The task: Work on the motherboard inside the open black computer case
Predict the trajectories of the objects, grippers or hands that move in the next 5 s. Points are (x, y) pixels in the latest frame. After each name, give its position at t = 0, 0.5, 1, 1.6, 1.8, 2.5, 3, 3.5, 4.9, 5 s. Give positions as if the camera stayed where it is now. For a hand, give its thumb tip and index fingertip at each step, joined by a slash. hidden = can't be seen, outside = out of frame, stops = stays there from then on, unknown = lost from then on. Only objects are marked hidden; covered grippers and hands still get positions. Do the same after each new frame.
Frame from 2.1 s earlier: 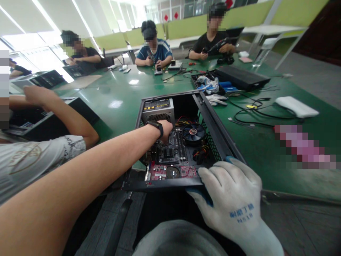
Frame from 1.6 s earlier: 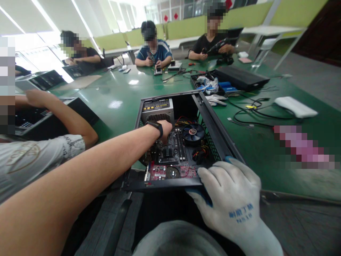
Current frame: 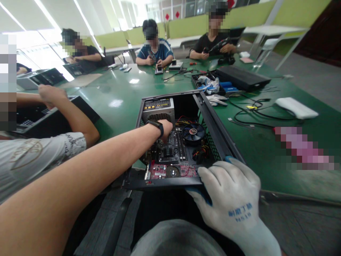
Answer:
open black computer case: (179, 141) (178, 142) (177, 141) (171, 103) (169, 91) (172, 107) (177, 136) (183, 142) (186, 141) (186, 141)
left hand: (164, 146)/(166, 137) (165, 144)/(166, 136) (180, 128)/(174, 131) (153, 83)/(157, 92) (150, 87)/(154, 97) (162, 92)/(160, 96) (175, 137)/(172, 129) (170, 146)/(172, 135) stops
right hand: (190, 188)/(198, 172) (191, 188)/(199, 172) (188, 184)/(194, 173) (177, 110)/(186, 104) (177, 97)/(181, 90) (176, 122)/(184, 116) (189, 172)/(196, 166) (194, 186)/(198, 176) stops

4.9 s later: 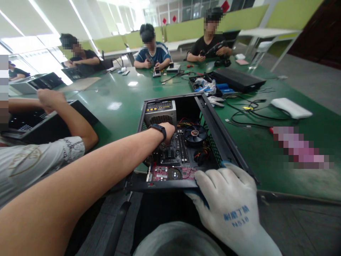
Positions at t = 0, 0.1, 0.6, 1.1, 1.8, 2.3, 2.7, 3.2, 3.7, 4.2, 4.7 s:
open black computer case: (183, 144) (183, 143) (183, 143) (183, 143) (181, 144) (174, 121) (169, 96) (169, 96) (172, 124) (178, 146) (180, 143)
right hand: (190, 188)/(195, 177) (190, 187)/(195, 177) (190, 188)/(195, 177) (191, 188)/(195, 177) (187, 188)/(196, 178) (181, 137)/(192, 131) (174, 101)/(180, 94) (173, 104)/(178, 97) (178, 144)/(186, 138) (189, 185)/(195, 177) (189, 185)/(194, 176)

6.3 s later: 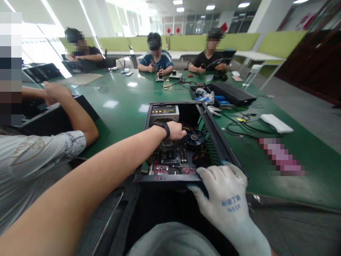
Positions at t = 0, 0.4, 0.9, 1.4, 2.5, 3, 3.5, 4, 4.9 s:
open black computer case: (184, 144) (177, 125) (171, 99) (172, 102) (187, 144) stops
left hand: (186, 129)/(179, 130) (171, 97)/(173, 101) (158, 104)/(159, 111) (154, 103)/(154, 107) (170, 146)/(172, 139) stops
right hand: (192, 182)/(198, 174) (184, 141)/(192, 135) (177, 104)/(181, 98) (174, 111)/(180, 105) (195, 182)/(201, 175) stops

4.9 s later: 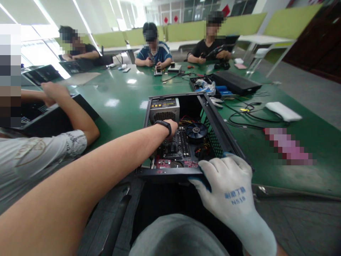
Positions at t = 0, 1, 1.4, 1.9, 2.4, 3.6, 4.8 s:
open black computer case: (186, 138) (185, 138) (180, 125) (170, 93) (169, 96) (182, 138) (183, 138)
right hand: (194, 175)/(200, 168) (193, 176)/(200, 168) (185, 146)/(192, 139) (175, 98)/(179, 92) (172, 103)/(178, 97) (192, 177)/(198, 170) (192, 177)/(198, 169)

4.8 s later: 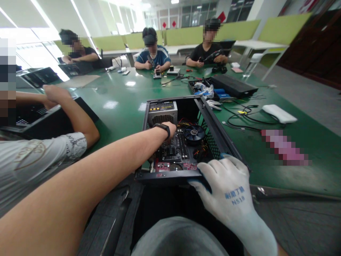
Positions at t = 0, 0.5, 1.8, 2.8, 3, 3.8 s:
open black computer case: (184, 140) (183, 140) (183, 141) (167, 92) (168, 97) (177, 128)
left hand: (168, 144)/(170, 135) (168, 143)/(170, 136) (185, 130)/(181, 131) (160, 103)/(156, 114) (156, 105)/(151, 115) (170, 124)/(171, 117)
right hand: (193, 178)/(199, 170) (193, 177)/(198, 170) (192, 177)/(198, 169) (173, 98)/(176, 91) unknown

